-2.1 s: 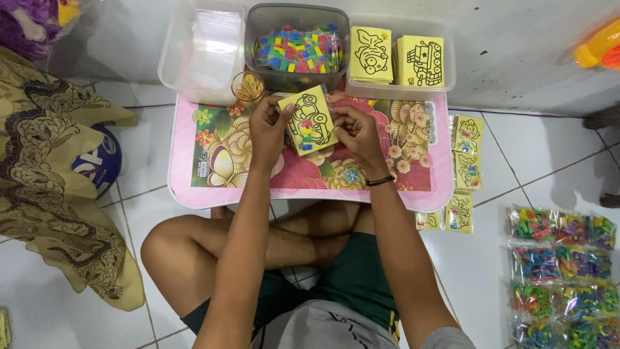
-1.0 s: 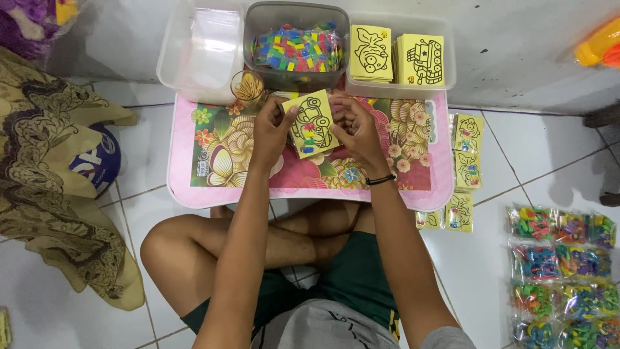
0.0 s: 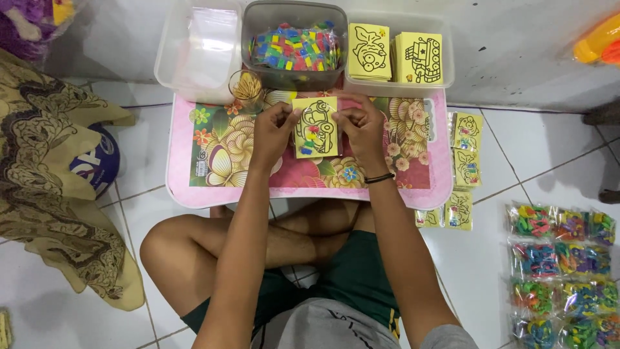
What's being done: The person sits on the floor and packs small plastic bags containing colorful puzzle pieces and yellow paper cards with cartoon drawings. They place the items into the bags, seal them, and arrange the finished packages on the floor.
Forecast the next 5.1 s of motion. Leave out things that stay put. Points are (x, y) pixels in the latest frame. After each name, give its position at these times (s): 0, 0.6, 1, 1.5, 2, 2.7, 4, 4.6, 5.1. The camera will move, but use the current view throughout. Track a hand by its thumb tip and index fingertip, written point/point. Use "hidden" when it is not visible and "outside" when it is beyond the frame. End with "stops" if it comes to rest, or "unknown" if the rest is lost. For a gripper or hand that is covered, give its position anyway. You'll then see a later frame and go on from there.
bagged yellow car card with colored pieces: (316, 127) (311, 119) (313, 119) (313, 120) (313, 123) (316, 122) (451, 206) stops
right hand: (335, 115)/(343, 94) (334, 140)/(323, 93) (330, 126)/(329, 95) (331, 125)/(329, 95) (331, 121)/(329, 99) (330, 117)/(332, 101) (473, 212)/(481, 203) (470, 204)/(482, 199) (445, 207)/(453, 194)

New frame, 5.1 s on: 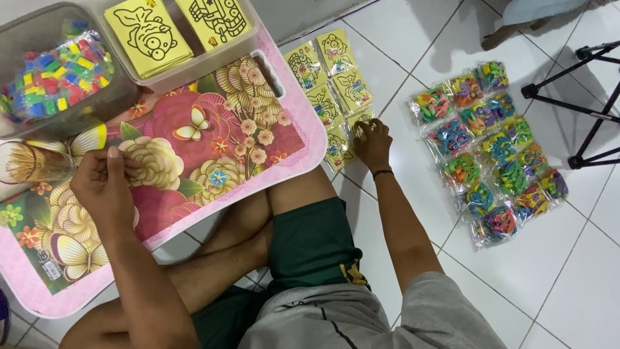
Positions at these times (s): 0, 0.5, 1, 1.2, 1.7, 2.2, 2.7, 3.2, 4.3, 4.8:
clear plastic bag: hidden hidden hidden hidden hidden hidden hidden outside (139, 142) (147, 138)
left hand: (114, 150)/(121, 156) (116, 147)/(122, 153) (117, 146)/(128, 154) (114, 147)/(128, 155) (117, 151)/(124, 150) (104, 145)/(112, 141) (121, 142)/(121, 130) (81, 149)/(97, 155) (116, 140)/(120, 142) (132, 131)/(143, 135)
right hand: (358, 139)/(358, 123) (358, 138)/(361, 119) (320, 71)/(321, 50) (208, 90)/(203, 73) outside outside outside outside (148, 111)/(151, 115) (145, 108)/(156, 108)

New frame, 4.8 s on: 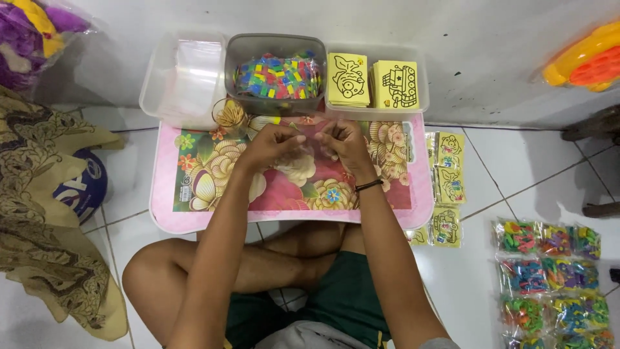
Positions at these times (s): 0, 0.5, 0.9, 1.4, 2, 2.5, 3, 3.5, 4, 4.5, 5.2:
yellow fish drawing card: (348, 79) (348, 79) (348, 79) (348, 79) (348, 79) (348, 79) (353, 84) (379, 85) (344, 111) (344, 110) (330, 123)
right hand: (318, 132)/(322, 135) (319, 134)/(326, 137) (322, 131)/(327, 132) (345, 116)/(343, 116) (357, 107)/(354, 88) (358, 108)/(356, 93) (359, 93)/(352, 90) (407, 80)/(406, 83) (366, 107)/(366, 107) (367, 105)/(366, 107) (352, 109)/(347, 106)

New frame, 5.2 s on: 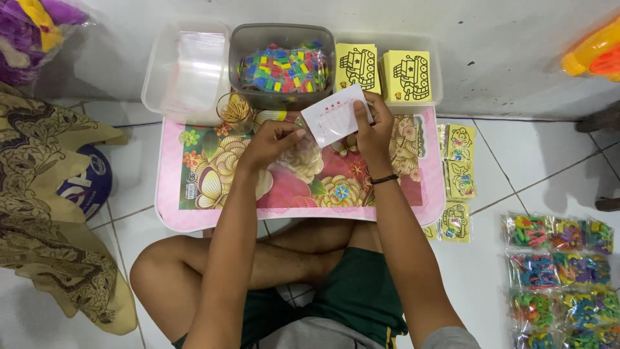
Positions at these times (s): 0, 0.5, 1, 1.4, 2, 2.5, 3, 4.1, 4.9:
clear plastic bag: (306, 147) (297, 147) (298, 145) (328, 138) (325, 122) (331, 107) (317, 113) (313, 119) (316, 122)
yellow fish drawing card: (336, 115) (337, 118) (327, 124) (330, 136) (323, 123) (328, 107) (311, 113) (304, 119) (305, 125)
left hand: (300, 133)/(303, 143) (302, 129)/(309, 132) (302, 126)/(302, 136) (271, 100)/(311, 122) (256, 98)/(304, 115) (296, 128)/(305, 115) (297, 124)/(301, 119) stops
right hand: (360, 101)/(355, 97) (362, 99)/(354, 95) (348, 108)/(342, 109) (347, 120)/(344, 110) (350, 123)/(344, 124) (352, 107)/(365, 98) (343, 111)/(343, 105) (340, 116)/(339, 111) (388, 104)/(390, 100)

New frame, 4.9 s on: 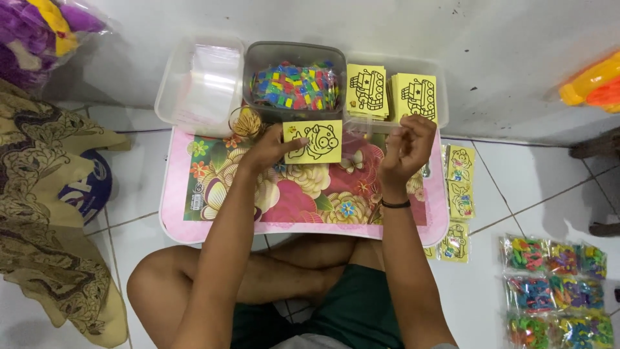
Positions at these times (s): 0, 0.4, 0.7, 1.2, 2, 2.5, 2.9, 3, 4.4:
clear plastic bag: (324, 140) (318, 149) (309, 149) (312, 148) (318, 148) (320, 150) (323, 150) (323, 150) (324, 157)
yellow fish drawing card: (313, 142) (309, 148) (307, 148) (308, 148) (309, 146) (307, 147) (309, 148) (309, 148) (313, 157)
small strip packet of colored pieces: hidden hidden hidden hidden hidden (373, 137) (366, 152) (363, 152) (321, 153)
left hand: (304, 143)/(306, 137) (303, 147)/(306, 137) (302, 148)/(305, 139) (304, 147)/(307, 132) (301, 145)/(304, 139) (303, 147)/(301, 141) (304, 146)/(303, 142) (304, 147)/(302, 142) (304, 158)/(308, 147)
right hand: (397, 127)/(399, 122) (351, 126)/(345, 126) (299, 110)/(296, 108) (281, 89)/(275, 83) (300, 62)/(288, 49) (379, 135)/(380, 129) (379, 149)/(379, 141) (377, 148)/(377, 140) (330, 158)/(346, 130)

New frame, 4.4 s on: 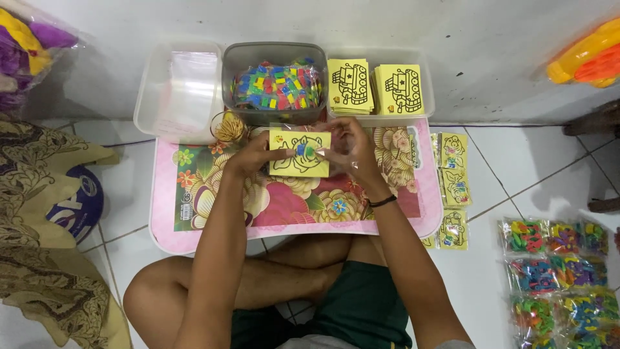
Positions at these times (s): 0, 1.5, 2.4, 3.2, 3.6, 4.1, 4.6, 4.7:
clear plastic bag: (310, 154) (316, 151) (318, 151) (306, 149) (296, 150) (288, 164) stops
yellow fish drawing card: (299, 154) (309, 151) (310, 152) (294, 150) (284, 152) (286, 163) stops
small strip packet of colored pieces: (307, 150) (302, 144) (301, 142) (283, 141) (273, 143) stops
left hand: (290, 156)/(293, 145) (291, 146)/(294, 156) (293, 147)/(291, 160) (279, 147)/(285, 150) (271, 148)/(274, 155) (272, 150)/(280, 147) stops
right hand: (315, 154)/(330, 125) (310, 153)/(320, 145) (319, 144)/(330, 142) (336, 123)/(337, 134) (359, 117)/(354, 126) (240, 131)/(227, 132) (241, 128)/(240, 135) (238, 124)/(241, 135)

